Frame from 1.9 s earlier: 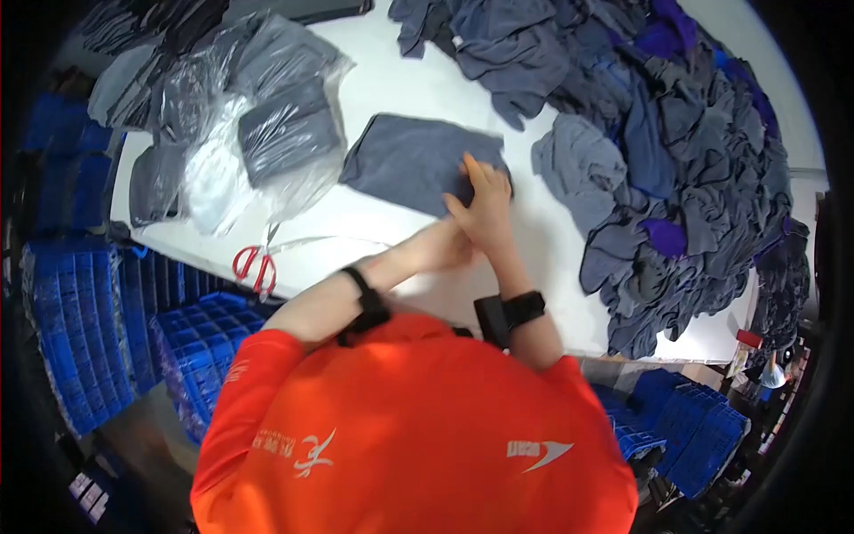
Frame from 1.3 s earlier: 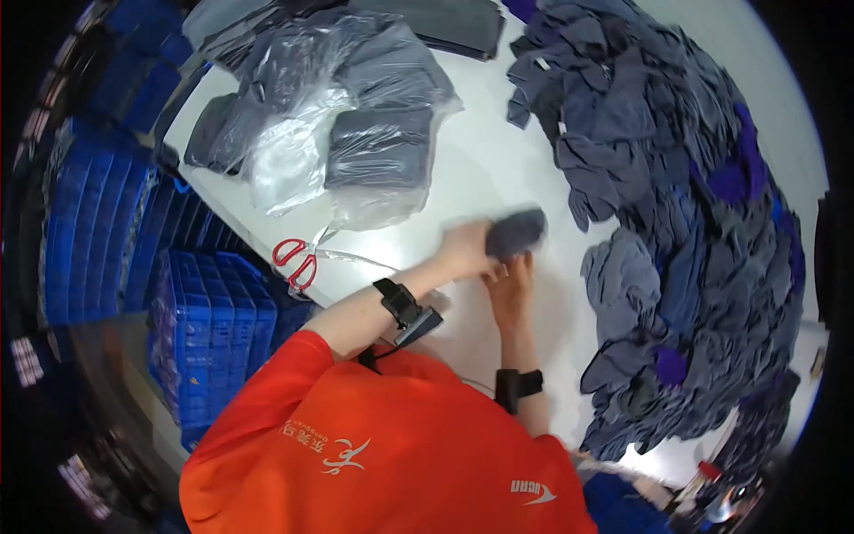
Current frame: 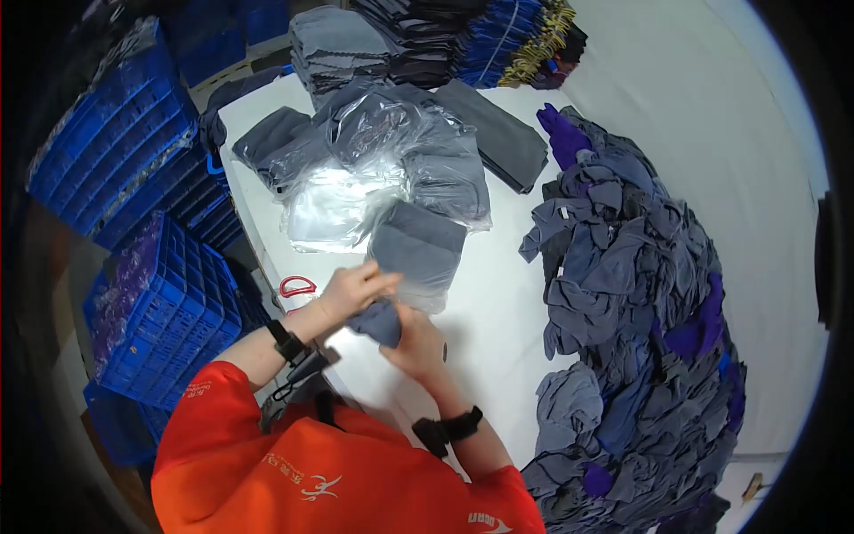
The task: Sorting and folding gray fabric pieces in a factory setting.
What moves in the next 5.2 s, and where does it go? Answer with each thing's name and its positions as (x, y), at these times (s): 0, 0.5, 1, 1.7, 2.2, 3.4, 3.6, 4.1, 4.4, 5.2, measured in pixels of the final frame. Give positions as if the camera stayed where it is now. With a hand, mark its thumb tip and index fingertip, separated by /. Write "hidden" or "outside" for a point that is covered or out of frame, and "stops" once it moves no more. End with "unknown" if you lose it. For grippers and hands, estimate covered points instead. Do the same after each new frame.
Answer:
clear plastic bag of folded gray cloths: (415, 254) (451, 274) (460, 121) stops
gray fleece cloth: (583, 315) (583, 315) (599, 301) (688, 346) (588, 380) (598, 362) (514, 345) (503, 329) (480, 324) (437, 323)
left hand: (387, 290)/(397, 278) (487, 336)/(499, 320) (432, 154)/(454, 137) (557, 383)/(596, 326) (504, 358)/(547, 342) (380, 212)/(396, 220) (344, 285)/(354, 276) (445, 304)/(449, 283) (431, 328)/(432, 306) (362, 251)/(367, 242)
right hand: (381, 348)/(389, 310) (478, 278)/(462, 271) (545, 288)/(556, 283) (615, 389)/(617, 382) (677, 453)/(672, 443) (635, 414)/(642, 407) (557, 441)/(563, 436) (498, 375)/(522, 377) (434, 347)/(460, 332) (447, 353)/(448, 301)

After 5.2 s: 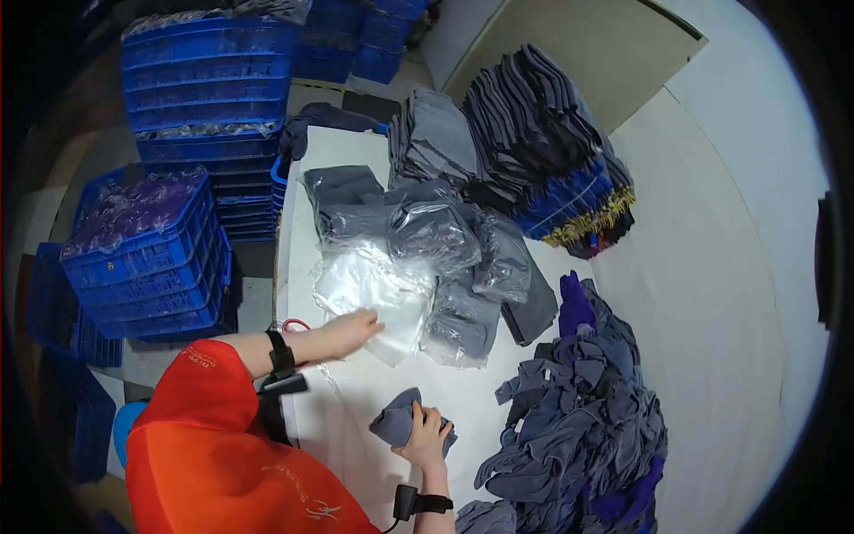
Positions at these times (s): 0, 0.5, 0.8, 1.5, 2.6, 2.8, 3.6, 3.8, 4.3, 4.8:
gray fleece cloth: (408, 422) (398, 455) (432, 450) hidden hidden hidden hidden hidden hidden hidden
clear plastic bag: (384, 314) (410, 388) (438, 446) (443, 367) (464, 431) stops
gray fleece cloth: (527, 461) (527, 461) (527, 461) (530, 466) outside (495, 515) (497, 528) (508, 503) (432, 489) (430, 480)
left hand: (369, 331)/(376, 326) (407, 433)/(403, 432) (406, 435)/(419, 426) (393, 365)/(422, 354) (431, 518)/(446, 518) (453, 497)/(451, 503) (492, 399)/(490, 406) (446, 405)/(452, 405) (414, 448)/(422, 433) (391, 459)/(393, 452)
right hand: (396, 447)/(417, 406) (400, 457)/(411, 439) (419, 449)/(438, 439) (485, 463)/(499, 468) outside outside/(473, 519) outside outside outside (385, 477)/(407, 473)

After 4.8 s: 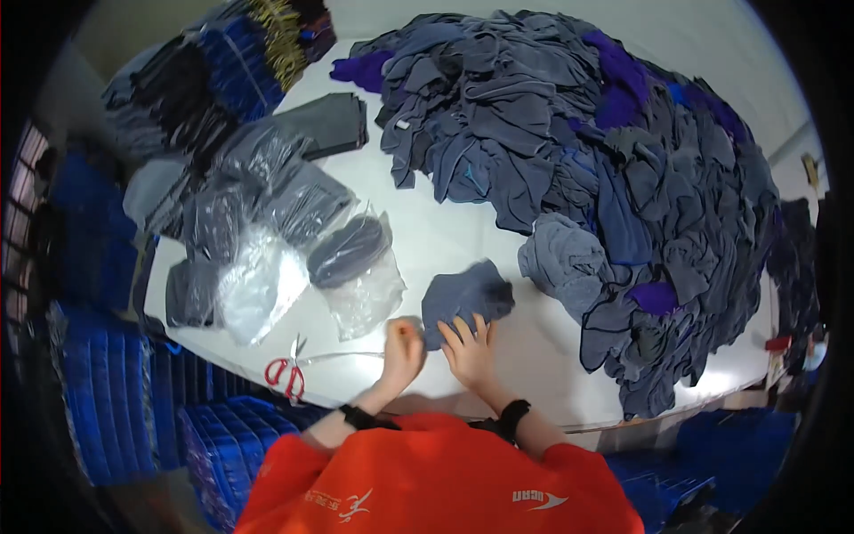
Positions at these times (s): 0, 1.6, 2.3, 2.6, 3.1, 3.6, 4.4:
clear plastic bag: (356, 270) (358, 277) (368, 241) stops
gray fleece cloth: (463, 302) (404, 345) hidden hidden hidden hidden hidden
left hand: (421, 334)/(415, 327) (340, 314)/(344, 311) (244, 251)/(247, 238) (273, 313)/(282, 301) (337, 341)/(346, 323) (407, 356)/(420, 335) (482, 250)/(481, 221)
right hand: (444, 345)/(445, 322) (367, 327)/(366, 316) (453, 242)/(455, 224) (481, 245)/(489, 220) (482, 244)/(489, 222) (476, 234)/(482, 213) (493, 250)/(499, 227)

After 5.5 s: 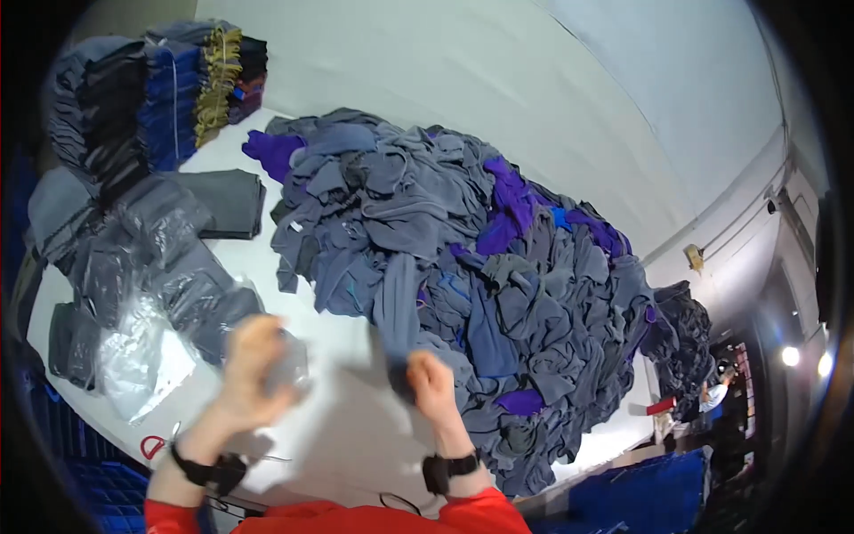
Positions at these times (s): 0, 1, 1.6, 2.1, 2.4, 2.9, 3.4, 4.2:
gray fleece cloth with dark trim: (398, 314) (349, 468) (413, 486) (443, 514) (441, 459) (387, 456) (373, 450) (368, 448)
left hand: (293, 408)/(281, 352) (362, 462)/(356, 463) (342, 480)/(359, 478) (262, 420)/(249, 401) (278, 409)/(277, 391) (323, 430)/(315, 424) (350, 480)/(350, 458) (262, 382)/(260, 367)
right hand: (408, 365)/(405, 364) (369, 451)/(364, 430) (480, 473)/(467, 456) (575, 494)/(574, 478) (560, 494)/(561, 487) (448, 487)/(455, 481) (356, 462)/(361, 459) (359, 457)/(357, 436)

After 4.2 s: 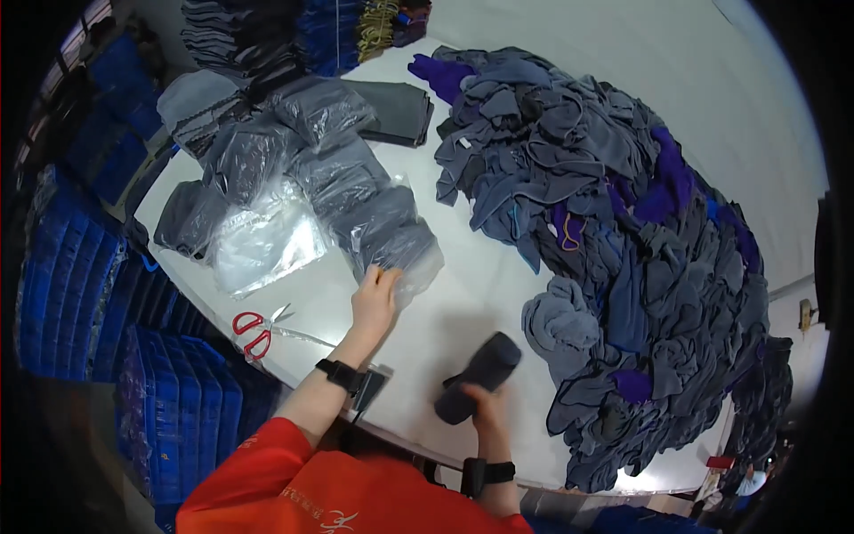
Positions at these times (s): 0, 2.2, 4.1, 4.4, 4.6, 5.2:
clear plastic bag: (388, 240) (429, 206) stops
blue fleece cloth: (627, 304) (690, 329) (662, 299) stops
gray fleece cloth with dark trim: hidden hidden (463, 435) (435, 390) (417, 332) (429, 349)
left hand: (392, 285)/(396, 268) (385, 369)/(397, 361) (421, 412)/(436, 376) (335, 285)/(340, 277) (287, 252)/(295, 233) (347, 327)/(340, 319)
right hand: (464, 386)/(470, 364) (731, 391)/(733, 386) (545, 461)/(546, 422) (658, 391)/(658, 376) (652, 391)/(652, 380) (509, 403)/(515, 405)

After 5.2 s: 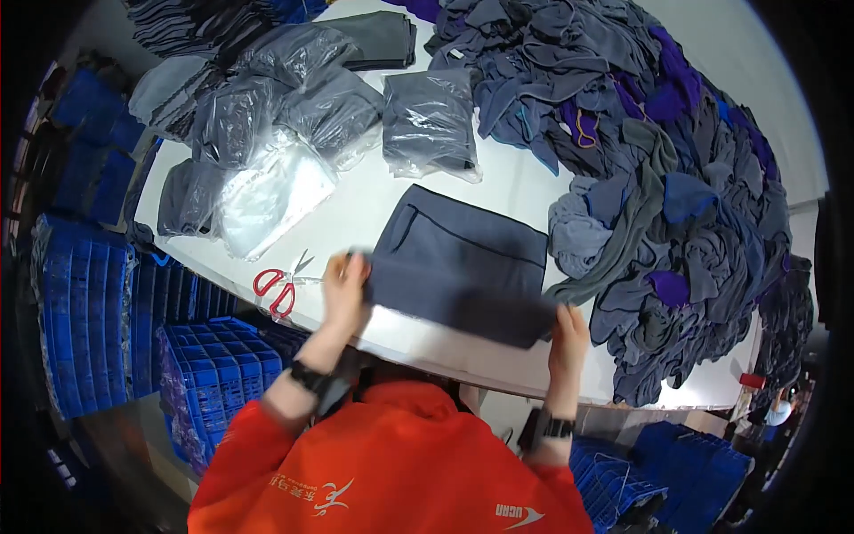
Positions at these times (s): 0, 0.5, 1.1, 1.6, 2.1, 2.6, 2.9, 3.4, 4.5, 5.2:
gray fleece cloth with dark trim: (458, 267) (412, 255) (406, 259) (422, 265) (441, 320) (432, 176) (434, 186) stops
clear plastic bag: hidden hidden (278, 194) (317, 247) (426, 250) (435, 193) stops
greenish-gray fleece cloth: (630, 227) (630, 227) (630, 227) (630, 227) (630, 227) (654, 237) (709, 276) (600, 312) (568, 393) (528, 324)
left hand: (368, 261)/(360, 253) (364, 262)/(350, 237) (298, 204)/(288, 205) (391, 258)/(377, 255) (394, 243)/(381, 223) (399, 230)/(405, 190) (527, 341)/(559, 326) (519, 306)/(512, 324) (433, 248)/(435, 244) (423, 273)/(419, 279)
right hand: (547, 316)/(553, 318) (409, 282)/(418, 264) (421, 282)/(407, 224) (457, 293)/(440, 274) (450, 282)/(440, 273) (549, 310)/(566, 305) (523, 437)/(512, 421) (566, 325)/(558, 312) (669, 412)/(687, 379) (564, 386)/(568, 379)

